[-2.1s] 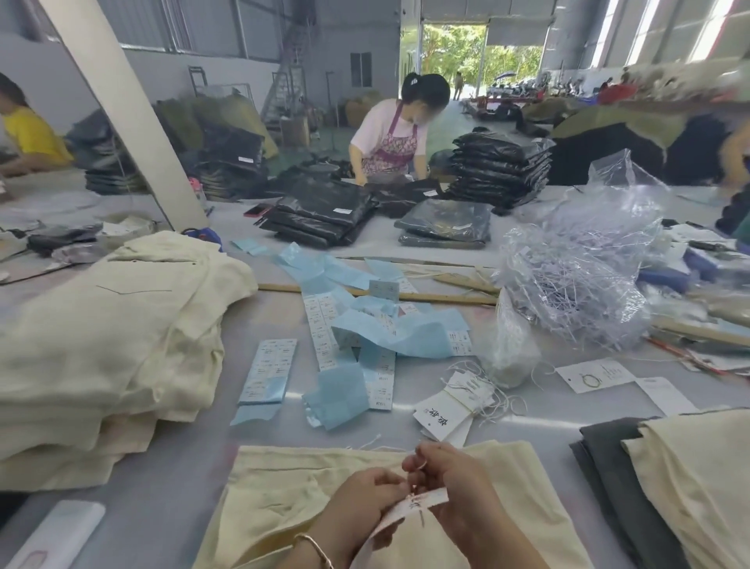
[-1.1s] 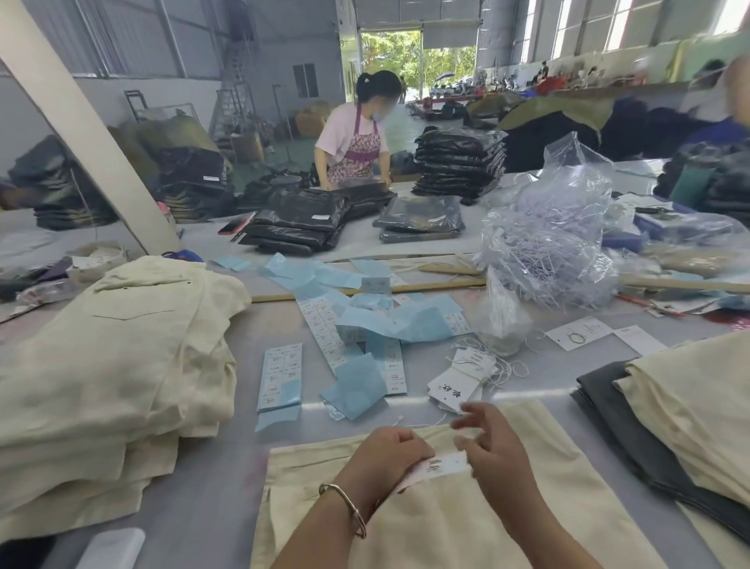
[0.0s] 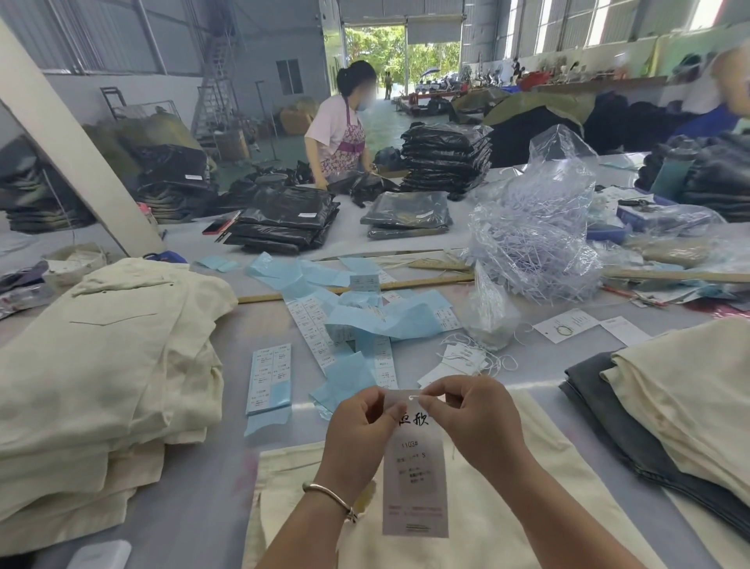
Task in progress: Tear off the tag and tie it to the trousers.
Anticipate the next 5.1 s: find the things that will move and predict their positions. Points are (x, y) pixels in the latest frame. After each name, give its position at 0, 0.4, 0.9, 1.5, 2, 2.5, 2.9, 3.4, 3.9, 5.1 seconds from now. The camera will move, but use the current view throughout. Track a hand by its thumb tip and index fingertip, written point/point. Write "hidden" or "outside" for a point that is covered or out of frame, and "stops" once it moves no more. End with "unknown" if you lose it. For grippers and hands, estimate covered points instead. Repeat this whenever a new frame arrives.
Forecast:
beige trousers: (463, 510) (463, 510) (463, 510) (463, 510) (463, 510) (463, 510) (463, 510) outside (354, 558) (385, 513)
white hang tag with string: (415, 465) (427, 468) (448, 471) (445, 476) (424, 441) (414, 471) (411, 461) (408, 451) (376, 455) (378, 452)
left hand: (403, 404)/(404, 414) (407, 402)/(417, 406) (414, 405)/(432, 409) (420, 408)/(440, 415) (424, 416)/(425, 415) (387, 425)/(390, 426) (331, 476)/(326, 476) (333, 566)/(335, 560) (241, 530)/(245, 550) (286, 493)/(286, 485)
right hand: (417, 394)/(422, 405) (418, 395)/(423, 405) (429, 399)/(438, 409) (428, 405)/(441, 415) (430, 412)/(428, 416) (395, 427)/(398, 432) (391, 404)/(392, 409) (332, 475)/(333, 475) (313, 486)/(313, 491) (292, 488)/(281, 489)

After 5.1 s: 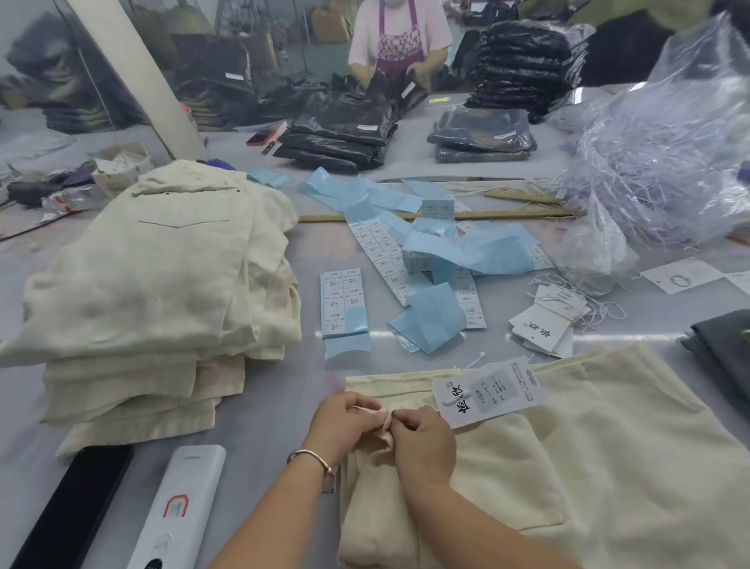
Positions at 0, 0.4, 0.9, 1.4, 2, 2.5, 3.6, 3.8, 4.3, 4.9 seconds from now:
beige trousers: (545, 463) (551, 461) (550, 442) stops
white hang tag with string: (490, 392) (489, 392) (458, 406) (476, 399) (452, 401) (442, 410) (429, 411) stops
left hand: (383, 421)/(382, 412) (382, 407)/(382, 410) (411, 400)/(413, 393) (415, 399)/(418, 404) (420, 394)/(425, 398) (422, 388)/(425, 390) (406, 388)/(411, 388) (405, 387)/(410, 389) (408, 389)/(411, 391) (417, 393)/(416, 400)
right hand: (389, 416)/(383, 417) (391, 417)/(385, 418) (452, 391)/(447, 385) (441, 399)/(442, 399) (440, 391)/(443, 386) (430, 396)/(434, 391) (427, 384)/(420, 370) (426, 388)/(421, 379) (430, 385)/(421, 381) (427, 399)/(423, 391)

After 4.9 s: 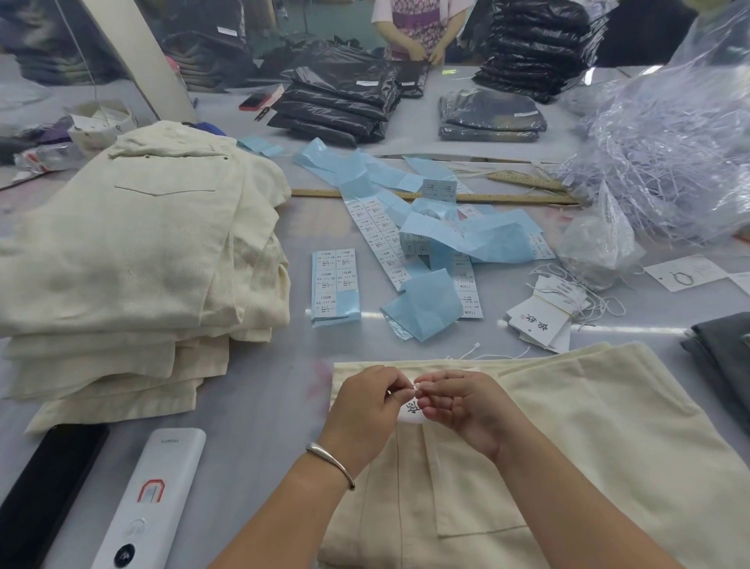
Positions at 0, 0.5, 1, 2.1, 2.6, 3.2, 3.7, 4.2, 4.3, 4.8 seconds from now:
beige trousers: (541, 443) (541, 443) (541, 443) (541, 443) (541, 443) (527, 491) (532, 519) outside outside outside
white hang tag with string: (415, 408) (415, 409) (415, 408) (409, 411) (422, 407) (473, 399) (448, 430) (646, 371) (709, 356) outside
left hand: (408, 386)/(407, 394) (409, 384)/(407, 394) (410, 381)/(410, 391) (412, 390)/(399, 389) (428, 396)/(413, 368) (526, 453)/(480, 397) (524, 474)/(523, 455) outside outside outside
right hand: (418, 393)/(414, 385) (418, 392)/(414, 386) (421, 385)/(420, 381) (415, 390)/(415, 387) (446, 398)/(439, 390) outside (638, 546)/(651, 514) outside outside unknown

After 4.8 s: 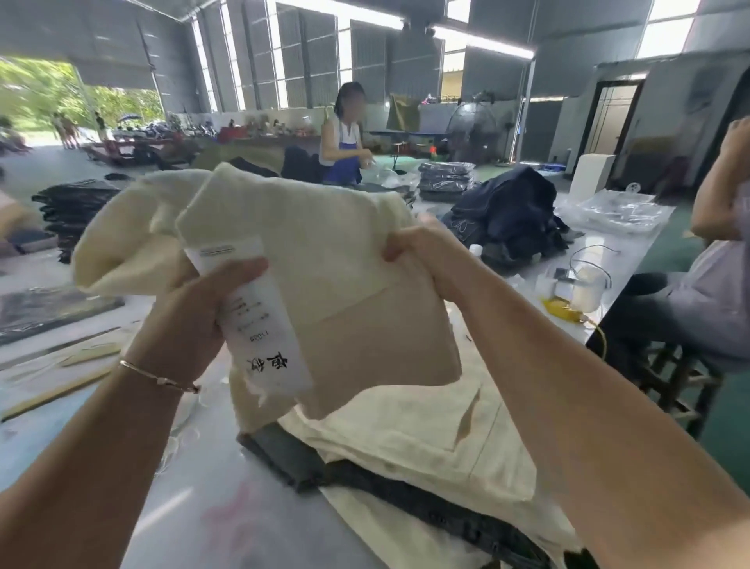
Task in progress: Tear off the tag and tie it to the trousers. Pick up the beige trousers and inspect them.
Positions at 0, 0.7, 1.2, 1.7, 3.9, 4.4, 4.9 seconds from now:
beige trousers: (322, 282) (417, 400) (296, 391) stops
white hang tag with string: (252, 319) (421, 443) (421, 443) hidden hidden hidden hidden
left hand: (266, 271)/(254, 242) (369, 440)/(376, 435) outside outside outside outside outside
right hand: (384, 255)/(384, 234) (426, 370)/(413, 363) (190, 541)/(181, 524) outside (77, 452)/(95, 465) outside/(148, 559) outside

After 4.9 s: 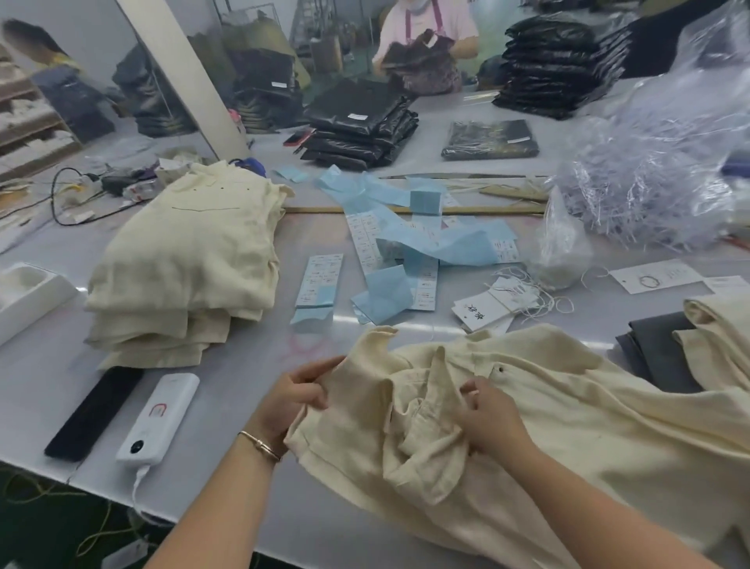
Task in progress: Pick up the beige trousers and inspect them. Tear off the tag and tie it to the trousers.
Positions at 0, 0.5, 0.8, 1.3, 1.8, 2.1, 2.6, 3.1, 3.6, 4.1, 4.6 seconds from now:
beige trousers: (516, 434) (531, 442) (528, 438) (528, 439) (532, 441) (535, 443) (550, 451) (523, 435) stops
folded blue backing paper: (383, 294) (383, 294) (383, 294) (383, 294) (383, 294) (383, 294) (383, 294) (383, 294) (367, 277) (367, 287) (367, 287)
left hand: (323, 411)/(354, 362) (375, 431)/(382, 407) (379, 397)/(379, 376) (378, 359)/(381, 355) (405, 383)/(421, 388) (403, 385)/(421, 390) (381, 389)/(388, 405) (421, 319)/(424, 311) (423, 300)/(391, 279) (417, 283)/(418, 282) (415, 270)/(415, 258)
right hand: (452, 404)/(457, 397) (476, 418)/(467, 390) (375, 426)/(381, 402) (407, 362)/(402, 381) (405, 396)/(402, 397) (419, 398)/(419, 411) (461, 380)/(459, 397) (461, 382)/(471, 395) (450, 337)/(460, 342) (430, 283)/(442, 269) (429, 272)/(425, 268)

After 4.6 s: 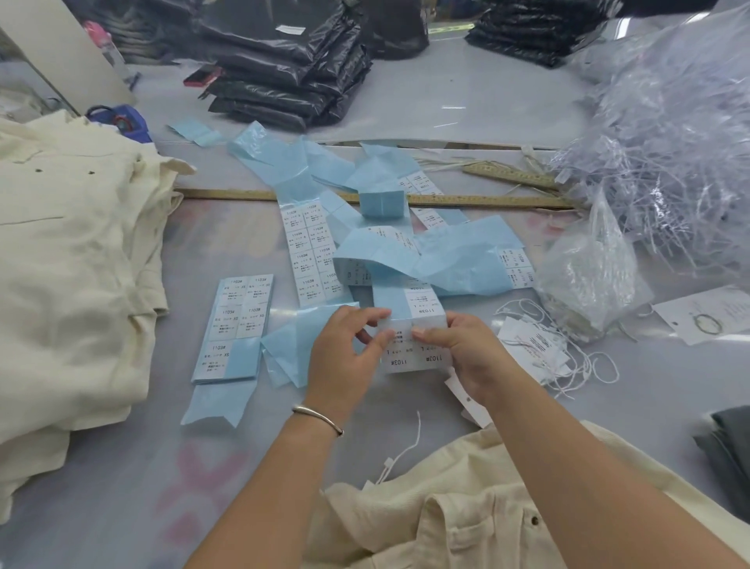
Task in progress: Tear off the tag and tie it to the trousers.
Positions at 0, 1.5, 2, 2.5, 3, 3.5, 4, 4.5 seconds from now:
label strip on blue backing: (408, 314) (412, 340) stops
small white printed sticker: (404, 354) (433, 459) (438, 518) outside outside outside outside outside
white hang tag: (471, 399) (491, 383) (496, 384) (546, 426) (496, 401) (490, 388) (538, 498) hidden
bundle of white hang tags: (525, 354) (523, 360) (529, 363) (551, 396) (536, 373) (527, 369) (527, 397) (527, 397)
left hand: (390, 330)/(390, 310) (447, 396)/(464, 392) (455, 429)/(472, 438) (524, 502)/(528, 506) (505, 538)/(512, 547) (433, 481)/(436, 486) (486, 555)/(460, 565) outside
right hand: (412, 333)/(404, 323) (472, 404)/(491, 394) (479, 398)/(494, 395) (595, 380)/(601, 403) (487, 420)/(511, 392) (492, 459)/(503, 444) (576, 407)/(589, 449) outside

